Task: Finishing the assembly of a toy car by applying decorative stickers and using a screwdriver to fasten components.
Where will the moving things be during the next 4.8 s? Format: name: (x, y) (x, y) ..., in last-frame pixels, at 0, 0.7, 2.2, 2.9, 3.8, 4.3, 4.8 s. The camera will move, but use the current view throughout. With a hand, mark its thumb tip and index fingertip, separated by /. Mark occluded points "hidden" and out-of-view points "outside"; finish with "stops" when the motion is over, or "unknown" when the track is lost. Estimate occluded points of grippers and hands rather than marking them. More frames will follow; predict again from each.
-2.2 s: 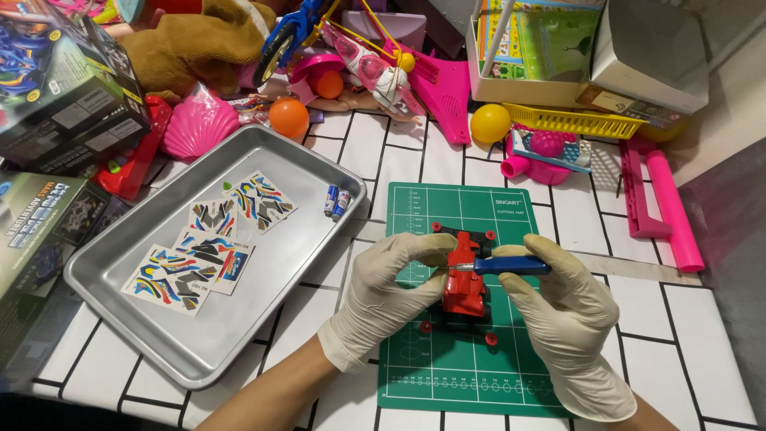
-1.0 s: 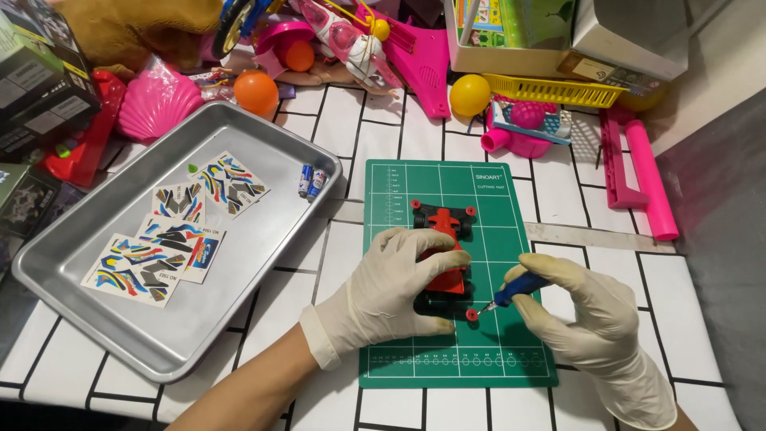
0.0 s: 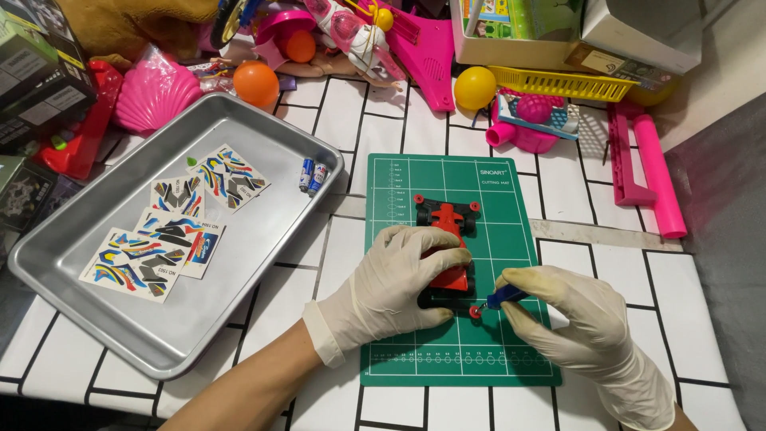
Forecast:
right hand: (502, 295)/(510, 275) (516, 298)/(510, 276) (507, 299)/(496, 271) (500, 303)/(503, 279) (509, 300)/(509, 286) (502, 312)/(506, 285) (506, 305)/(506, 284)

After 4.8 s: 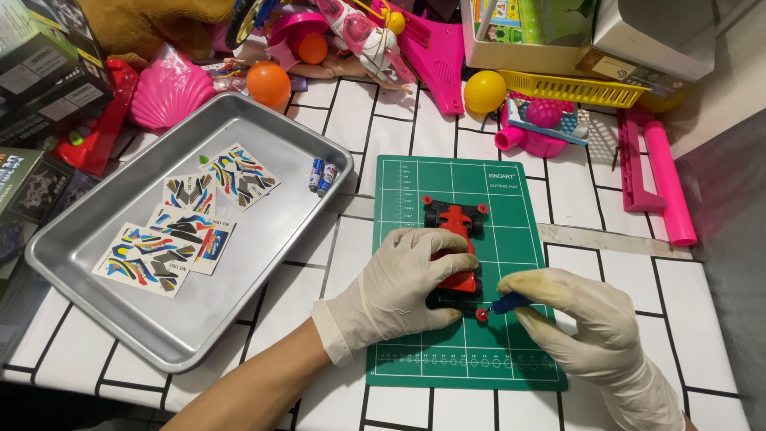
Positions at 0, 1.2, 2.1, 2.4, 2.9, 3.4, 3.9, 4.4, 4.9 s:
blue-handled screwdriver: (509, 302) (508, 305) (578, 222) (577, 222) (577, 218) (560, 237) (542, 268) (539, 271) (533, 280)
left hand: (460, 314)/(476, 263) (461, 314)/(474, 265) (238, 146)/(249, 142) (246, 172)/(241, 163) (317, 155)/(326, 148) (469, 256)/(463, 212) (475, 275)/(476, 229) (474, 277)/(480, 236) (457, 270)/(477, 242)
right hand: (514, 307)/(513, 285) (510, 315)/(511, 283) (591, 220)/(597, 206) (590, 220)/(594, 203) (590, 218)/(598, 200) (567, 244)/(593, 222) (545, 279)/(570, 248) (538, 281)/(566, 254) (528, 296)/(556, 264)

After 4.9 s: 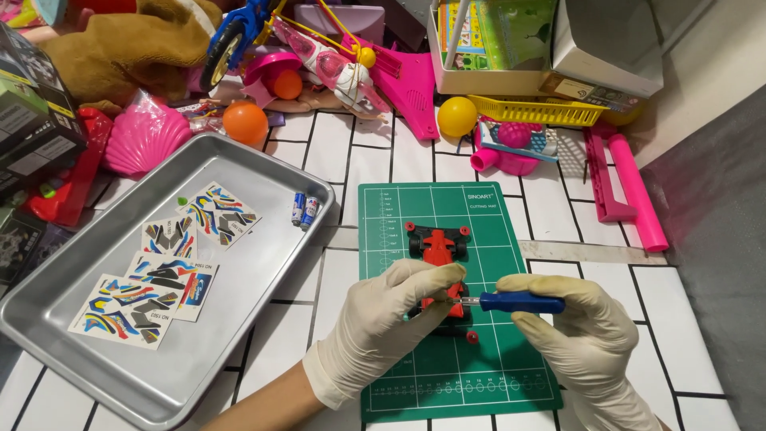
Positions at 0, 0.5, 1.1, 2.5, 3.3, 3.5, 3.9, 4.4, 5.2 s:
blue-handled screwdriver: (513, 302) (510, 303) (512, 303) (488, 199) (485, 202) (484, 203) stops
left hand: (440, 298)/(456, 271) (439, 295)/(455, 271) (445, 299)/(462, 277) (455, 301)/(448, 273) stops
right hand: (511, 318)/(534, 286) (505, 317)/(528, 288) (510, 319)/(533, 290) (491, 198)/(496, 171) (488, 202)/(492, 178) (488, 202)/(490, 177) (491, 201)/(485, 176) (489, 201)/(485, 175) (481, 209)/(476, 182)

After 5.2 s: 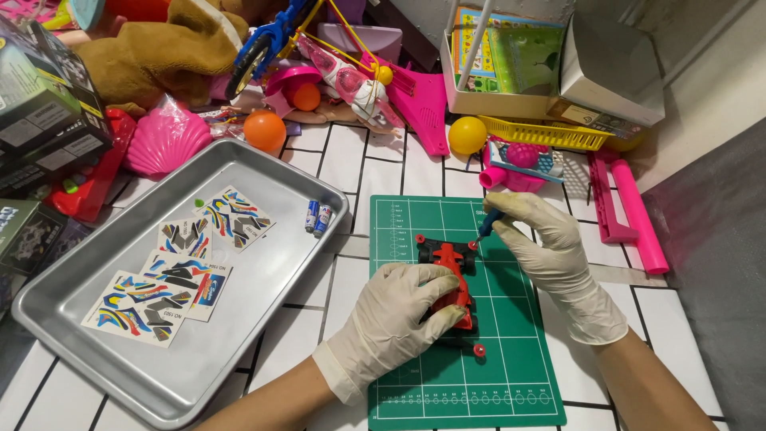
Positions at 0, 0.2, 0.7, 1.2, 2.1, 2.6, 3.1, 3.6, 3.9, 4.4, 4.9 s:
blue-handled screwdriver: (491, 220) (492, 221) (493, 221) (493, 222) (493, 221) (502, 221) (543, 217) (549, 235) (546, 238) (524, 268) (502, 288)
left hand: (464, 311)/(458, 284) (465, 309)/(457, 289) (465, 310)/(458, 289) (464, 311)/(457, 288) (466, 311)/(459, 290) (465, 309)/(459, 285) (275, 217)/(281, 197) (256, 235)/(262, 223) (255, 223)/(265, 214) (414, 244)/(439, 222) (425, 284)/(444, 236)
right hand: (492, 224)/(488, 197) (492, 224)/(492, 198) (494, 226)/(491, 191) (494, 225)/(492, 196) (495, 223)/(492, 196) (498, 222)/(499, 191) (545, 221)/(563, 199) (551, 240)/(570, 214) (549, 245)/(566, 221) (528, 274)/(545, 248) (509, 301)/(523, 274)

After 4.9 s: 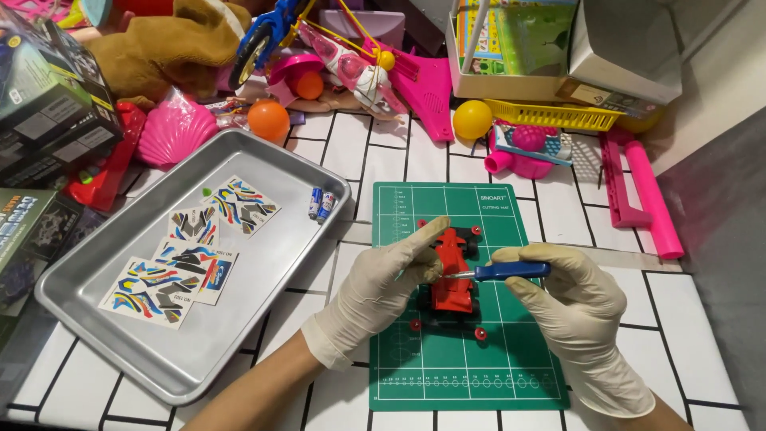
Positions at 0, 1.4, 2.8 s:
left hand: (427, 270)/(444, 221) (427, 274)/(450, 232) (424, 249)/(425, 240)

